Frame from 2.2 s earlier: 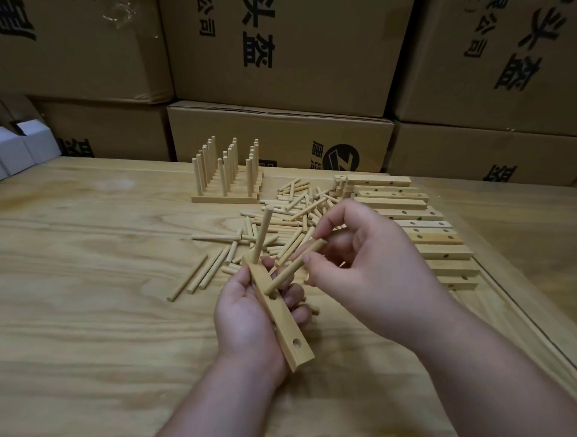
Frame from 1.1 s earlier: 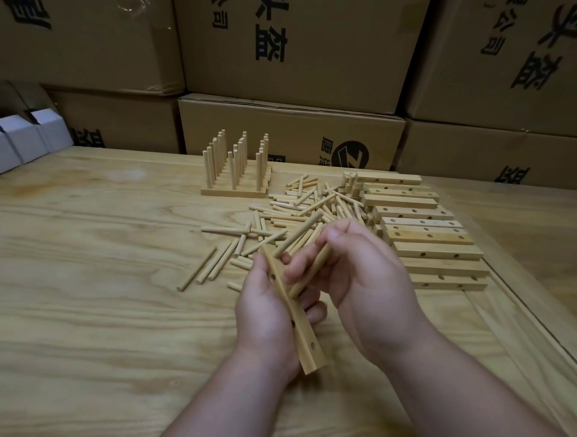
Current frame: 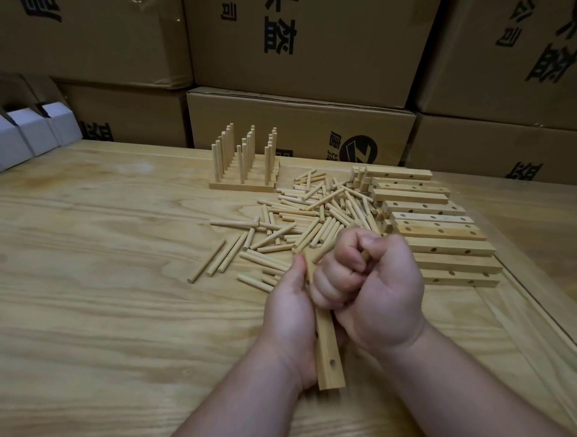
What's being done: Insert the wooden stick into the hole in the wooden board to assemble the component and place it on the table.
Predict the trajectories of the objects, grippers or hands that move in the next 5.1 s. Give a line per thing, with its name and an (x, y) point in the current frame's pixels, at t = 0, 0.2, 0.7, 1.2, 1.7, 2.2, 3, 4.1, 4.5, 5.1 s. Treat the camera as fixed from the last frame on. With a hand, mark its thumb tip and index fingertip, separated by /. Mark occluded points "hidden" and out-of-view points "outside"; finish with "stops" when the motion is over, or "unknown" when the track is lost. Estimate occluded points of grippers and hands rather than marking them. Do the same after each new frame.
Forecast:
wooden board with holes: (324, 320) (324, 322) (320, 316) (324, 318) (319, 321) (338, 289) (206, 267) (270, 263) (262, 266) (271, 278)
wooden dowel stick: (363, 258) (363, 260) (358, 266) (362, 268) (358, 266) (389, 231) (210, 222) (285, 222) (275, 225) (289, 237)
wooden dowel stick: hidden hidden hidden hidden hidden hidden (277, 293) (326, 259) (316, 269) (319, 279)
left hand: (300, 251)/(359, 276) (305, 255)/(357, 281) (300, 255)/(355, 282) (303, 253)/(358, 280) (300, 257)/(353, 279) (324, 241)/(365, 263) (179, 248)/(198, 250) (245, 232)/(277, 234) (238, 236)/(268, 249) (245, 243)/(279, 254)
right hand: (357, 243)/(363, 269) (359, 248)/(362, 271) (357, 252)/(352, 257) (368, 254)/(355, 266) (358, 247)/(348, 267) (385, 216)/(377, 230) (257, 292)/(259, 262) (354, 227)/(353, 228) (338, 239)/(339, 241) (338, 250)/(338, 254)

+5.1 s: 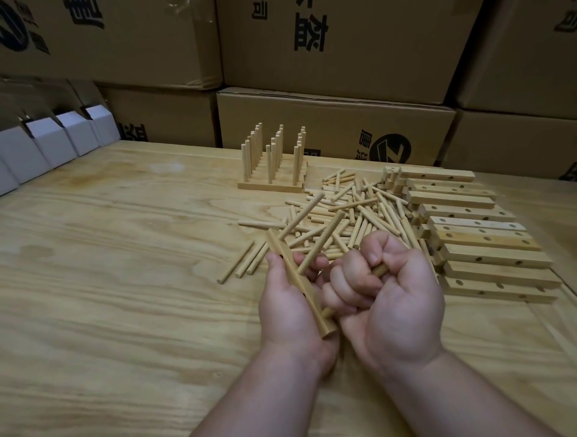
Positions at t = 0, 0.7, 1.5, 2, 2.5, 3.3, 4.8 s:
wooden board with holes: (301, 283) (304, 280) (340, 284) (327, 289) (333, 293) (328, 282) (368, 291)
wooden dowel stick: (321, 241) (335, 247) (361, 245) (359, 262) (367, 261) (353, 241) (358, 242)
wooden dowel stick: (356, 288) (364, 297) (386, 308) (380, 304) (387, 315) (382, 284) (404, 228)
left hand: (275, 246)/(310, 259) (279, 239)/(311, 258) (330, 236)/(365, 240) (308, 242)/(342, 281) (315, 243)/(357, 286) (305, 240)/(341, 249) (306, 228)/(314, 204)
right hand: (377, 258)/(377, 263) (390, 270)/(389, 274) (415, 209)/(372, 226) (383, 233)/(374, 265) (392, 229)/(383, 265) (443, 202)/(373, 211) (393, 236)/(392, 185)

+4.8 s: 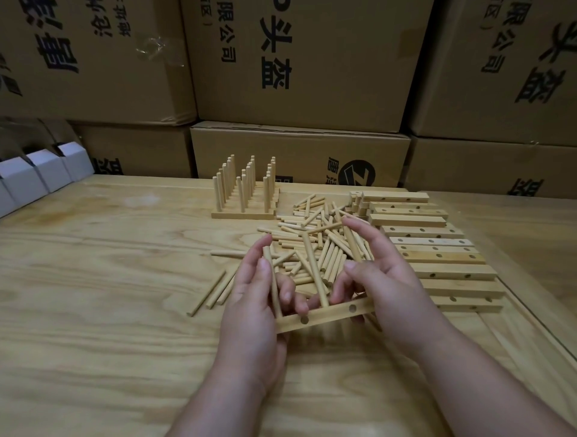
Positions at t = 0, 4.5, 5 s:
wooden board with holes: (325, 314) (234, 220) (234, 220)
wooden dowel stick: (315, 268) (233, 199) (233, 199)
wooden dowel stick: (354, 253) (259, 199) (259, 199)

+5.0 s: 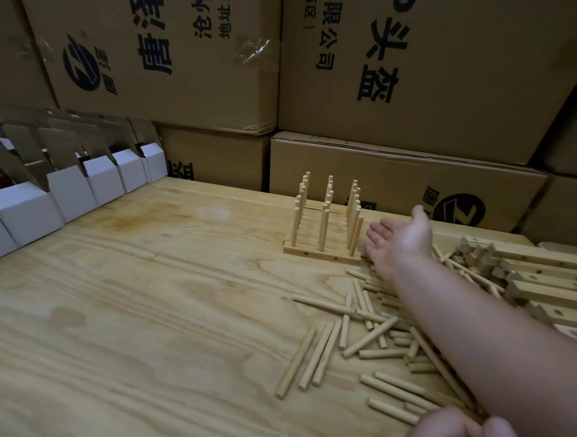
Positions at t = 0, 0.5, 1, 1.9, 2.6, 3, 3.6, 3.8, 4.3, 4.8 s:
wooden board with holes: hidden hidden hidden hidden outside outside outside outside outside (448, 340)
small bunch of wooden dowels: (315, 357) (315, 357) (315, 357) hidden (381, 356) (408, 386) (386, 372) (397, 373) (431, 384) hidden

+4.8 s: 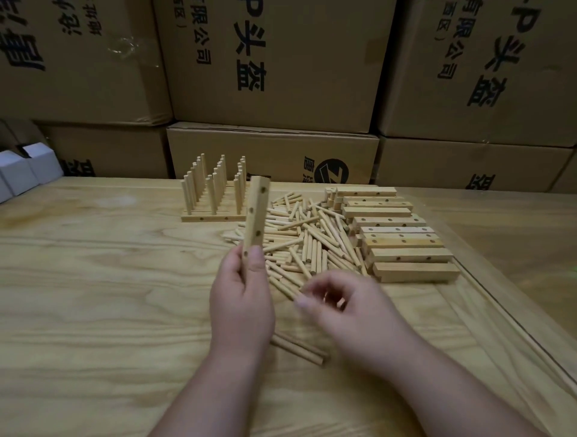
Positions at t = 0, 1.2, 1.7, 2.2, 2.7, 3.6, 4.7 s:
wooden board with holes: (255, 227) (288, 292) (290, 300) (291, 297) (279, 291) (272, 287) (256, 287)
wooden dowel stick: hidden (332, 239) (321, 252) (309, 233) (289, 225) (285, 224) (249, 223)
wooden dowel stick: hidden (366, 247) (358, 254) (332, 267) (304, 280) (297, 264) (266, 251)
left hand: (254, 247)/(264, 265) (283, 266)/(298, 265) (293, 263)/(307, 269) (278, 256)/(305, 271) (262, 252)/(294, 262) (256, 247)/(290, 257) (236, 251)/(263, 250)
right hand: (295, 299)/(303, 292) (340, 243)/(330, 254) (328, 255)/(328, 260) (349, 215)/(344, 214) (308, 275)/(311, 285) (343, 211)/(314, 242) (320, 277)/(315, 269)

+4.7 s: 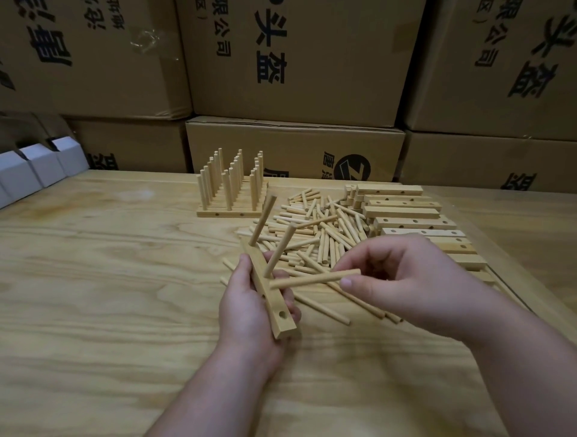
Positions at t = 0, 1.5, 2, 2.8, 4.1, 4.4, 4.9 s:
wooden board with holes: (269, 288) (271, 290) (275, 289) (273, 284) (238, 278) (275, 291) (319, 268)
wooden dowel stick: (262, 221) (290, 229) (300, 230) (309, 228) (245, 212) (269, 225) (314, 204)
wooden dowel stick: (279, 251) (303, 267) (312, 271) (316, 277) (265, 247) (289, 256) (344, 236)
wooden dowel stick: (315, 278) (316, 312) (324, 320) (315, 328) (281, 289) (304, 296) (375, 277)
left hand: (249, 250)/(276, 250) (253, 251)/(281, 255) (261, 251)/(288, 257) (265, 246)/(285, 243) (217, 242)/(243, 243) (250, 256)/(286, 262) (348, 295)/(346, 276)
right hand: (336, 284)/(331, 275) (333, 298)/(336, 307) (300, 334)/(295, 329) (295, 329)/(305, 344) (299, 253)/(283, 257) (325, 262)/(320, 280) (395, 233)/(409, 255)

